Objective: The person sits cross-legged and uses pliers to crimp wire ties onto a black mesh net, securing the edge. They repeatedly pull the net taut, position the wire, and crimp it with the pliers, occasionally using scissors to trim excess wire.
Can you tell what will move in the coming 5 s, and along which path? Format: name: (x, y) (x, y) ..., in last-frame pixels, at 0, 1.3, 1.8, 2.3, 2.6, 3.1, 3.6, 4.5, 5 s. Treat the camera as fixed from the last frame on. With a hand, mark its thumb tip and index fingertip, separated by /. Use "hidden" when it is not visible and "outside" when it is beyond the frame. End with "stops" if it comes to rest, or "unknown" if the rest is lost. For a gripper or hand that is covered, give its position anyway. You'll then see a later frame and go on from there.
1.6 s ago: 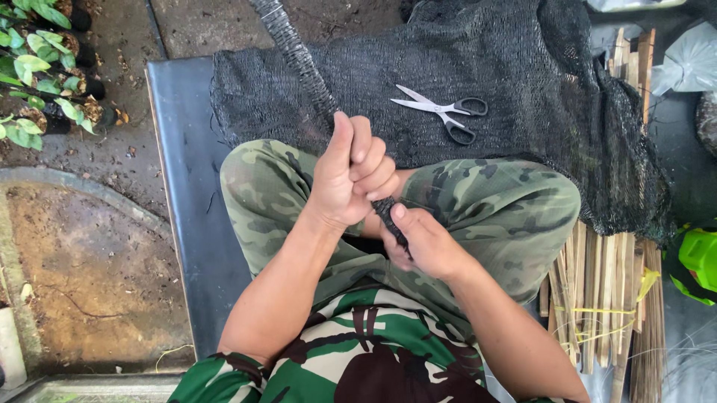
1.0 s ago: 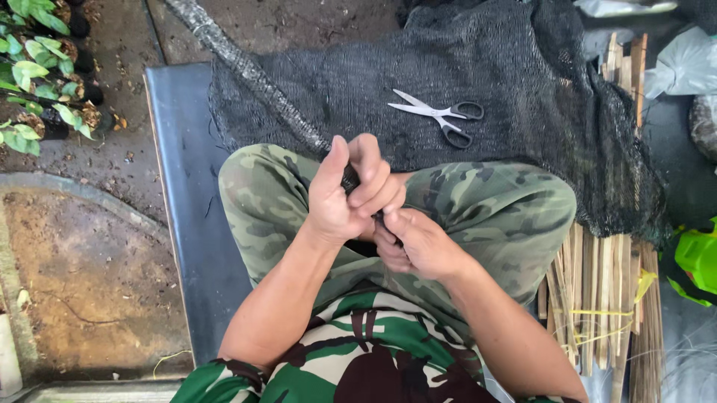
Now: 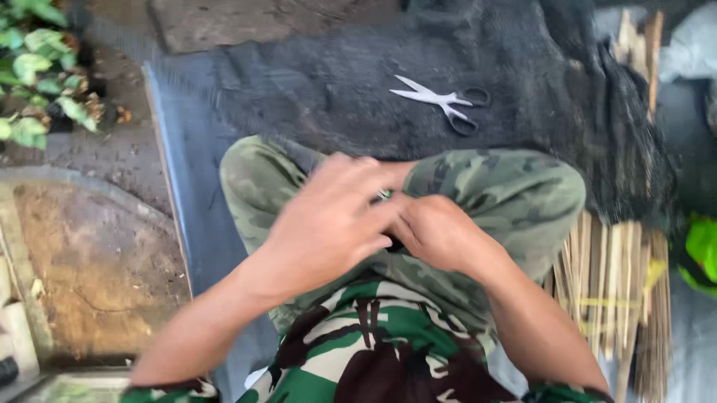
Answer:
black mesh-wrapped stick: (294, 151) (382, 228) (379, 219) (323, 285) (308, 288) (307, 290) (312, 279) (306, 280) (293, 277)
left hand: (374, 251)/(381, 216) (404, 229)/(405, 222) (393, 217)/(396, 218) (386, 202)/(391, 210) (378, 188)/(390, 191) (359, 188)/(370, 191) (359, 178)/(364, 188) (360, 165)/(362, 188) (332, 154)/(337, 177)
right hand: (386, 221)/(397, 220) (421, 218)/(417, 211) (412, 222)/(403, 187) (443, 121)/(448, 114) (462, 142)/(463, 115) (462, 137)/(467, 104) (378, 170)/(372, 160) (468, 134)/(473, 108) (462, 135)/(472, 105)

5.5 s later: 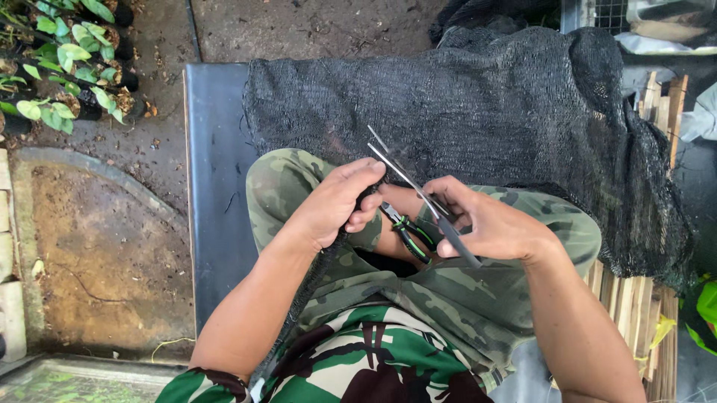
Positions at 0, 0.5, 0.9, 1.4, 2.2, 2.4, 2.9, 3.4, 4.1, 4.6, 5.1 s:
black mesh-wrapped stick: (310, 282) (307, 283) (309, 279) (333, 278) (382, 279) (375, 288) (376, 292) (336, 319) (437, 265) (437, 269) (438, 271)
black-handled scissors: (426, 199) (427, 196) (463, 142) (467, 133) (456, 151) stops
thin wire piece: hidden hidden hidden hidden outside outside outside hidden hidden hidden (546, 383)
left hand: (379, 166)/(379, 188) (383, 172)/(385, 188) (386, 172)/(383, 194) (397, 192)/(395, 214) (419, 221)/(428, 230) (428, 238)/(434, 246) (424, 227)/(430, 234) (422, 247)/(431, 253) (434, 275)/(433, 283) (430, 278)/(430, 272) (430, 281)/(431, 275)
right hand: (437, 254)/(422, 197) (439, 244)/(429, 198) (462, 188)/(474, 157) (450, 156)/(463, 154) (444, 227)/(436, 221) (523, 276)/(525, 269) outside outside/(545, 395) (442, 271)/(440, 258) (467, 273)/(447, 259) (461, 260)/(451, 259)

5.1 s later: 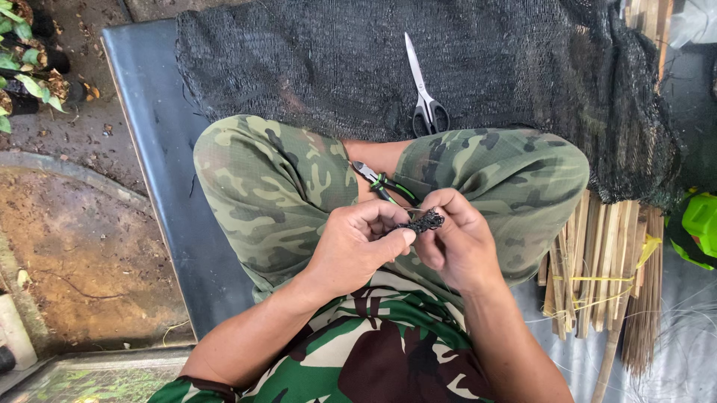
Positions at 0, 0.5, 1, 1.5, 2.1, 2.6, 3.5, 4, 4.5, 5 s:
black mesh-wrapped stick: (417, 224) (415, 223) (395, 224) (392, 222) (382, 216) (386, 216) (382, 211) (381, 185) (312, 283) (306, 275)
green and black pliers: (381, 184) (381, 184) (381, 184) (381, 184) (381, 184) (381, 184) (381, 184) (381, 184) (397, 205) (413, 227)
thin wire piece: (532, 321) (533, 316) (529, 304) (517, 281) (511, 266) (500, 253) (497, 249) (497, 238) (467, 222) (463, 209)
left hand: (409, 236)/(410, 229) (408, 234)/(408, 226) (408, 227)/(406, 219) (405, 223)/(402, 213) (398, 217)/(401, 203) (401, 218)/(404, 203) (400, 206)/(399, 200) (380, 188)/(381, 186) (381, 178)/(385, 182) (376, 157)/(382, 161)
right hand: (439, 209)/(429, 209) (429, 220)/(425, 219) (427, 223)/(423, 204) (409, 226)/(423, 192) (418, 218)/(428, 203) (414, 219)/(423, 218) (409, 212)/(418, 210) (413, 200)/(418, 194) (388, 213)/(398, 177) (408, 256)/(403, 243)

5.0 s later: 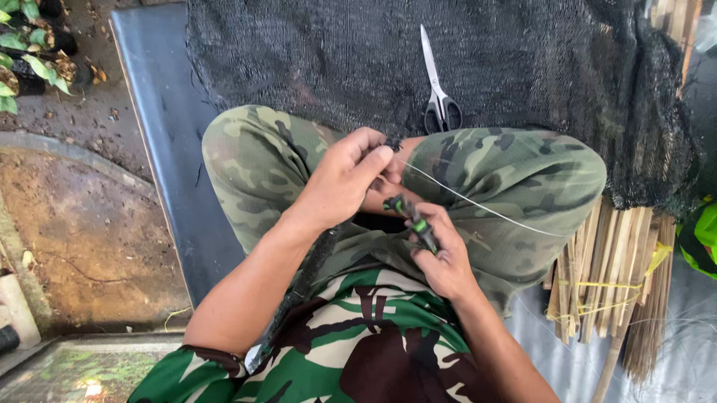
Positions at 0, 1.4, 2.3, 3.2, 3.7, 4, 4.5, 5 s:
green and black pliers: (419, 224) (411, 199) (399, 196) (400, 190) (400, 189) (400, 188) (407, 191) (398, 195)
thin wire piece: (476, 204) (486, 192) (487, 188) (489, 188) (489, 184) (489, 182) (493, 188) (500, 229)
left hand: (386, 151)/(392, 156) (398, 148)/(399, 151) (395, 140)/(394, 145) (395, 139)/(394, 143) (394, 141)/(394, 144) (393, 140)/(393, 144) (397, 148)/(394, 148) (386, 141)/(385, 141)
right hand: (413, 253)/(409, 239) (397, 209)/(408, 185) (391, 206)/(398, 183) (394, 200)/(394, 201) (395, 199)/(395, 201) (397, 198)/(405, 185) (389, 195)/(385, 202) (389, 203)/(380, 198)

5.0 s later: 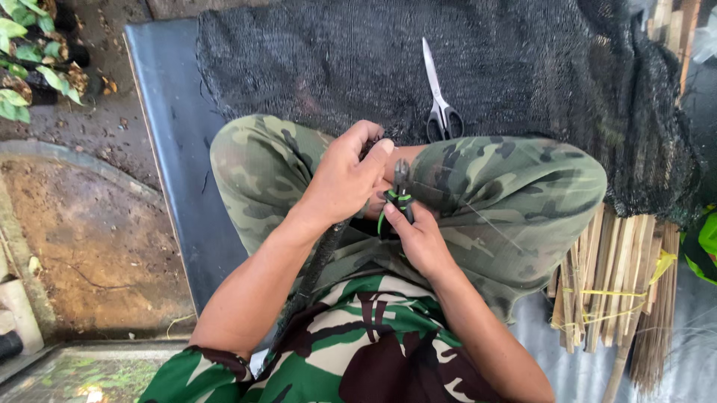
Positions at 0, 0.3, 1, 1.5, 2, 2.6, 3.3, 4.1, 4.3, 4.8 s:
green and black pliers: (399, 198) (401, 205) (421, 183) (417, 186) (420, 198) (433, 199) (434, 220) stops
left hand: (388, 145)/(387, 145) (391, 144)/(391, 148) (396, 146)/(400, 153) (396, 145)/(401, 147) (389, 156)/(382, 156) (395, 167)/(393, 161) (397, 184)/(397, 192) (393, 183)/(392, 183) stops
right hand: (390, 206)/(381, 202) (388, 214)/(398, 197) (408, 184)/(433, 155) (403, 187)/(422, 169) (406, 220)/(428, 185) (432, 221)/(442, 175) (418, 246)/(427, 215) (418, 245)/(435, 205) (423, 233)/(440, 192) (439, 235)/(428, 206)

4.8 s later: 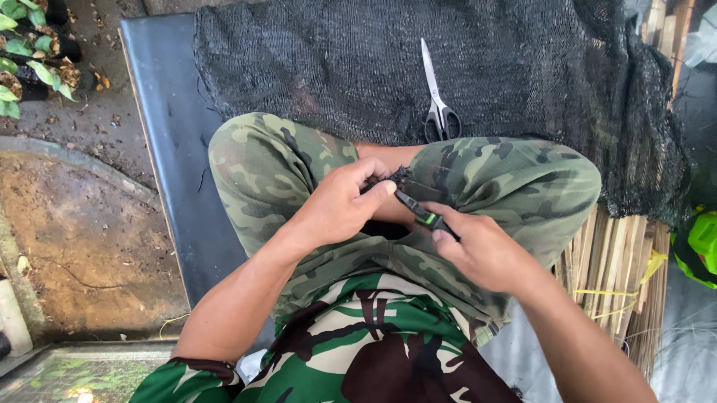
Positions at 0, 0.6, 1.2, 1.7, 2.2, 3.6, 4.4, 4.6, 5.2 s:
black mesh-wrapped stick: (311, 264) (312, 269) (314, 271) (315, 271) (316, 270) (317, 262) (387, 198) stops
left hand: (391, 186)/(387, 185) (395, 189)/(395, 194) (397, 193)/(396, 198) (394, 188)/(395, 191) (394, 185)/(394, 189) (398, 183)/(402, 189) (404, 201)/(411, 193) (399, 197)/(406, 186) (402, 201)/(409, 183)
right hand: (438, 237)/(427, 208) (424, 247)/(441, 199) (426, 248)/(433, 243) (424, 239)/(448, 197) (432, 239)/(440, 198) (429, 235)/(427, 206) (426, 245)/(416, 229) (427, 241)/(416, 229) (430, 236)/(415, 233)

